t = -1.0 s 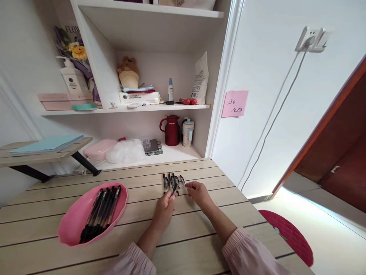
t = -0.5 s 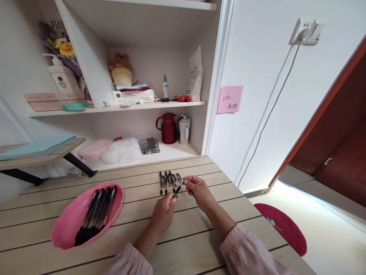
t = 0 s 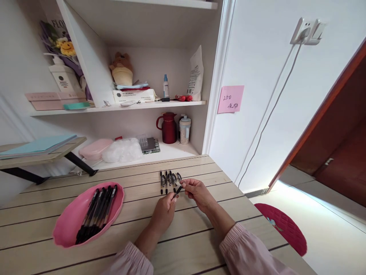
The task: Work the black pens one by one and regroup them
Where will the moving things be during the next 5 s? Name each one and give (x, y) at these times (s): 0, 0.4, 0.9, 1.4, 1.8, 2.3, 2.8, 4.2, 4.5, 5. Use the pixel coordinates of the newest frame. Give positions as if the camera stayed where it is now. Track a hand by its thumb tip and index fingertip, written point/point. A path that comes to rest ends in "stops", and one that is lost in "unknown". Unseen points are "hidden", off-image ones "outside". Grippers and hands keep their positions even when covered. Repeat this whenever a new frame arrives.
black gel pen: (176, 194) (175, 194) (175, 196) (176, 194) (176, 196) (176, 196) (145, 184) (93, 207) (120, 195) (161, 213)
left hand: (177, 199)/(180, 202) (177, 199)/(181, 203) (177, 199)/(181, 204) (177, 199)/(180, 205) (178, 200)/(181, 205) (178, 200)/(182, 203) (143, 190)/(146, 186) (105, 202)/(106, 207) (118, 195)/(118, 198) (165, 210)/(162, 210)
right hand: (182, 185)/(182, 185) (183, 183)/(182, 186) (182, 186)/(185, 189) (182, 186)/(183, 188) (182, 185)/(184, 188) (182, 188)/(184, 188) (183, 186)/(185, 193) (184, 188)/(186, 192) (188, 181)/(188, 186) (182, 181)/(183, 179)

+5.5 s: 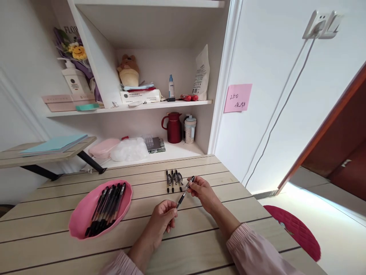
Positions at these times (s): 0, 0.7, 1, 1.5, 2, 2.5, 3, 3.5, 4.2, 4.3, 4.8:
black gel pen: (177, 205) (177, 205) (175, 204) (175, 203) (173, 204) (115, 193) (120, 194) hidden hidden hidden hidden
black gel pen: (178, 180) (178, 180) (178, 180) (178, 180) (178, 180) (178, 180) (178, 180) (171, 180) (160, 200) (161, 201) (171, 203)
clear pen cap with black clip: (189, 183) (183, 193) (182, 196) (180, 196) (179, 198) (118, 184) hidden hidden hidden hidden hidden
left hand: (178, 210)/(176, 207) (177, 211)/(175, 207) (173, 211)/(174, 209) (174, 209)/(175, 205) (171, 211)/(177, 203) (111, 197)/(111, 195) (123, 193)/(122, 190) (161, 199)/(162, 195) (163, 199)/(166, 197) (164, 200)/(166, 198) (173, 207)/(176, 204)
right hand: (189, 182)/(189, 181) (181, 196)/(181, 193) (177, 197)/(179, 197) (183, 190)/(179, 188) (181, 193)/(179, 191) (182, 191)/(183, 194) (181, 192)/(183, 190) (175, 193)/(176, 196) (184, 185)/(183, 180) (186, 187)/(183, 181) (183, 188)/(183, 188)

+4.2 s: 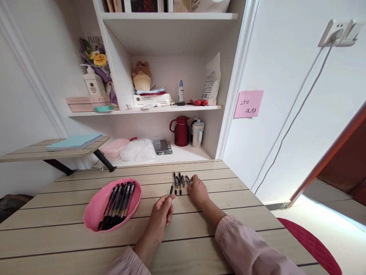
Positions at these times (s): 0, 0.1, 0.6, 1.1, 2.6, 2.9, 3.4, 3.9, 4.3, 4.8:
black gel pen: (170, 200) (170, 201) (180, 204) (182, 205) (182, 206) (181, 205) (182, 206) (181, 206) (178, 203) (177, 200)
left hand: (173, 199)/(175, 198) (174, 200)/(176, 198) (183, 208)/(185, 205) (183, 209)/(185, 207) (183, 210)/(186, 209) (183, 209)/(186, 209) (183, 210)/(186, 209) (183, 209)/(186, 209) (181, 206)/(184, 205) (180, 204)/(182, 203)
right hand: (192, 188)/(192, 182) (194, 190)/(192, 184) (193, 189)/(192, 189) (189, 193)/(191, 195) (189, 194)/(192, 199) (189, 194)/(192, 199) (189, 196)/(191, 199) (188, 196)/(189, 199) (191, 181)/(190, 185) (189, 181)/(192, 181)

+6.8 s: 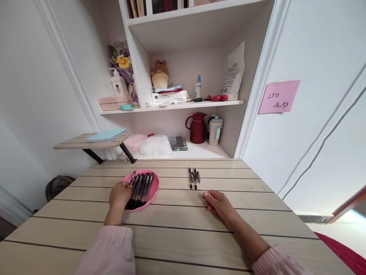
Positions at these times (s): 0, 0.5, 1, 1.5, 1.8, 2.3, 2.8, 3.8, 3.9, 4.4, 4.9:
black gel pen: (196, 179) (196, 179) (195, 175) (179, 189) (182, 188) (190, 192) (195, 194) stops
left hand: (131, 186)/(133, 189) (135, 182)/(134, 184) (179, 193)/(182, 187) (183, 186)/(184, 187) (186, 188)/(187, 190) (192, 195)/(195, 197) (196, 199)/(199, 202) stops
right hand: (204, 193)/(205, 200) (204, 193)/(205, 200) (196, 184)/(197, 185) (197, 192)/(196, 196) (200, 180)/(202, 179) (206, 190)/(207, 190) (208, 179)/(207, 180) (204, 183)/(202, 184) (203, 182)/(204, 187) stops

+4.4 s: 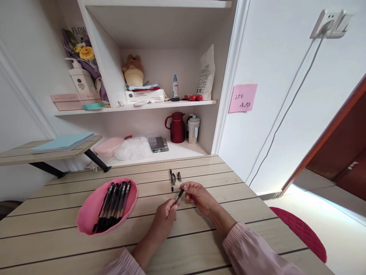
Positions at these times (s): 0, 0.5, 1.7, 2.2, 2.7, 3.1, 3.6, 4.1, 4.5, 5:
black gel pen: (177, 201) (177, 200) (176, 202) (169, 197) (174, 200) (175, 201) (176, 201) (157, 188) (112, 195) hidden
clear pen cap with black clip: (180, 176) (180, 176) (180, 176) (180, 175) (190, 178) (188, 179) (181, 190) (165, 181) (117, 184) hidden
left hand: (179, 205)/(182, 209) (179, 206)/(181, 209) (178, 206)/(178, 213) (171, 200)/(175, 201) (176, 205)/(179, 208) (177, 205)/(181, 208) (177, 206)/(179, 211) (152, 196)/(156, 191) (114, 199)/(115, 201) (157, 203)/(161, 201)
right hand: (183, 188)/(183, 190) (184, 186)/(185, 189) (183, 187)/(184, 191) (182, 177)/(182, 172) (190, 178)/(190, 174) (189, 178)/(189, 174) (179, 190)/(180, 188) (186, 185)/(182, 191) (184, 187)/(181, 193) (171, 190)/(175, 191)

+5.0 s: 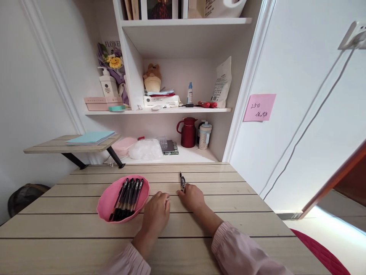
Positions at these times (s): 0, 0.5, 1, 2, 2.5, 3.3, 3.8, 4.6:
black gel pen: (181, 183) (164, 196) (167, 196) (180, 201) stops
left hand: (169, 201)/(172, 200) (168, 194)/(168, 193) (170, 196)/(171, 196) (180, 205)/(183, 207) (182, 206)/(185, 211) stops
right hand: (181, 192)/(184, 193) (170, 209)/(171, 213) (184, 187)/(186, 182) (194, 191)/(192, 191) (191, 190)/(191, 191) (191, 191)/(193, 195) stops

